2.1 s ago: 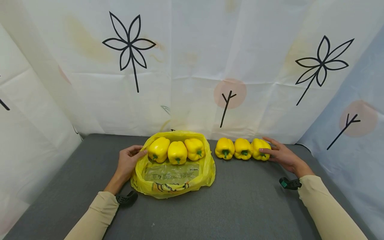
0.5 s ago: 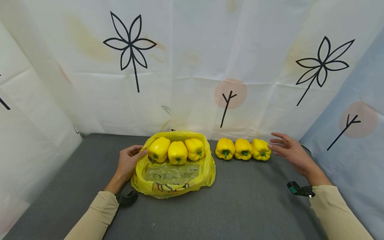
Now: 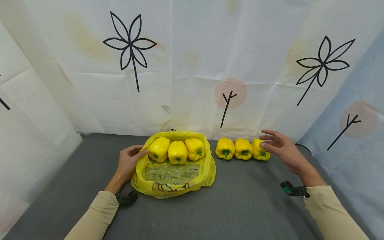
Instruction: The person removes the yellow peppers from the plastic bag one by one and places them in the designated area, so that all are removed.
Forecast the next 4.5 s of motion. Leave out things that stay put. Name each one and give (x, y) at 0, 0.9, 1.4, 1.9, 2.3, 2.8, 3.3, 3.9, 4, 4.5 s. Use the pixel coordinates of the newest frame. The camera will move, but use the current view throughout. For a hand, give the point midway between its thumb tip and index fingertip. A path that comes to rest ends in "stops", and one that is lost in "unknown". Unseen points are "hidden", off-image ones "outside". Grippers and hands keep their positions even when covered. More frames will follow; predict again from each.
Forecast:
right hand: (261, 137) (242, 136) (229, 139) (220, 141) (214, 141) (208, 141) (201, 140) (197, 141) stops

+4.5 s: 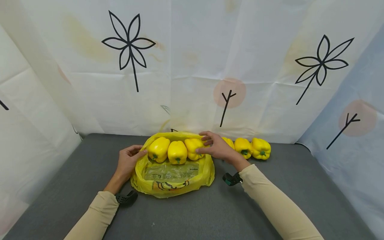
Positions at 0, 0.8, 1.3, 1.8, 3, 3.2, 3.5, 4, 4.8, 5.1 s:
yellow bell pepper: (194, 149) (194, 149) (193, 149) (193, 149) (198, 144) (201, 142) (206, 142) (219, 146) (230, 163) (230, 167)
right hand: (196, 142) (193, 144) (191, 146) (190, 147) (197, 142) (200, 141) (206, 141) (219, 146) (231, 161) (230, 166)

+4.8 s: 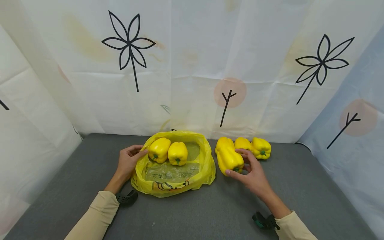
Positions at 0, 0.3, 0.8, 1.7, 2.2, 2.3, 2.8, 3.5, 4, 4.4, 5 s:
yellow bell pepper: (230, 163) (231, 167) (230, 172) (229, 170) stops
right hand: (231, 160) (230, 165) (228, 170) (227, 166) (226, 167) (226, 167) (226, 165) (234, 159) (236, 154) (223, 148) (203, 145)

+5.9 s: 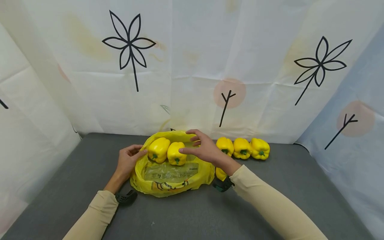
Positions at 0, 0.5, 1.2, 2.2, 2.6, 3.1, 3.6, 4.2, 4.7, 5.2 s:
yellow bell pepper: (176, 153) (176, 153) (176, 153) (177, 154) (177, 154) (179, 152) (181, 151) (184, 150) (188, 150) (191, 153)
right hand: (182, 141) (177, 142) (174, 147) (172, 149) (172, 149) (174, 147) (178, 146) (181, 145) (186, 146) (188, 150)

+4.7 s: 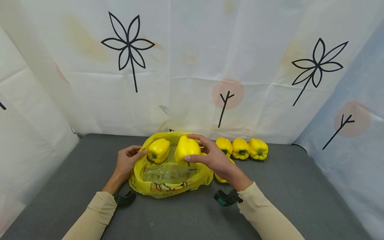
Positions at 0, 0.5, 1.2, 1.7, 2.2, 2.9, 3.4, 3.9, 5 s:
yellow bell pepper: (187, 151) (189, 154) (201, 155) (213, 154) (224, 155) (240, 155) (249, 156) (253, 160) (251, 168)
right hand: (185, 147) (187, 150) (200, 152) (212, 152) (224, 152) (239, 151) (250, 152) (255, 156) (251, 164)

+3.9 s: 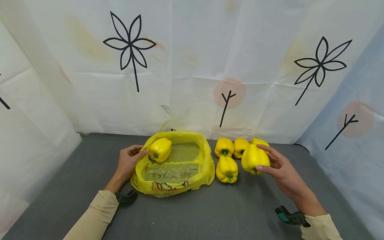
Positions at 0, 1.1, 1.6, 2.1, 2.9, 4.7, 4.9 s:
yellow bell pepper: (255, 160) (252, 168) (250, 169) stops
right hand: (257, 156) (253, 164) (250, 165) (249, 165) (248, 164) (256, 156) (256, 155)

